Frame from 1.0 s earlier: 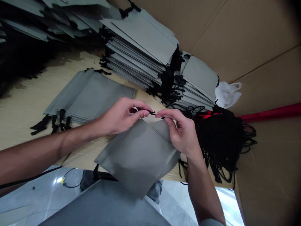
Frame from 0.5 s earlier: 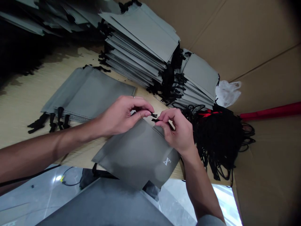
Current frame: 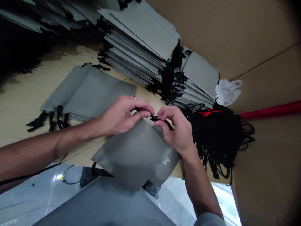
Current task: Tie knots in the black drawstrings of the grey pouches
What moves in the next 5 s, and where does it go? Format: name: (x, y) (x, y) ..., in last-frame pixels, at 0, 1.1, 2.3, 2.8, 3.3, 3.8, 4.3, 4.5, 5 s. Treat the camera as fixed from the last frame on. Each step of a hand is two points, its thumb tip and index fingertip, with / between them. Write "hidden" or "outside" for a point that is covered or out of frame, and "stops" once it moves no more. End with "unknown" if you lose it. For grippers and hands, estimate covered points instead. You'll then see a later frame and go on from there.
plain grey drawstring pouch: (132, 154) (132, 154) (117, 103) (103, 99) (86, 91) (78, 86) (72, 86) (74, 85) (101, 95)
small stack of grey pouches: (87, 94) (87, 94) (87, 94) (87, 94) (87, 94) (87, 94) (87, 94) (71, 94) (101, 101)
left hand: (150, 113)/(155, 115) (150, 114)/(154, 116) (107, 89)/(102, 78) unknown
right hand: (158, 119)/(160, 122) (156, 121)/(155, 118) (143, 100)/(150, 95) (122, 83)/(123, 78) (115, 96)/(123, 77) (118, 96)/(116, 86) (110, 101)/(118, 102) (111, 110)/(117, 107) (127, 117)/(127, 115)

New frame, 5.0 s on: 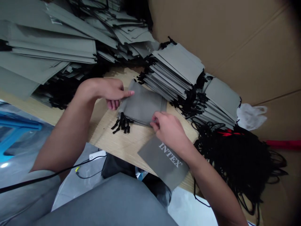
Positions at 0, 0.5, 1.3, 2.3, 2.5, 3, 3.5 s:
grey pouch with INTEX logo: (165, 160) (165, 160) (148, 167) (150, 164) (150, 163) (144, 167) (150, 167)
small stack of grey pouches: (142, 109) (146, 104) stops
left hand: (134, 94)/(121, 104) (133, 95)/(123, 100) (134, 123)/(134, 123) (133, 120)/(131, 125) (132, 120)/(131, 124) (134, 120)/(131, 126) (133, 122)/(131, 125)
right hand: (154, 123)/(154, 122) (128, 133)/(132, 130) (138, 122)/(136, 128) (138, 124)/(138, 126) (132, 123)/(135, 125) (132, 121)/(134, 126) (135, 122)/(139, 126)

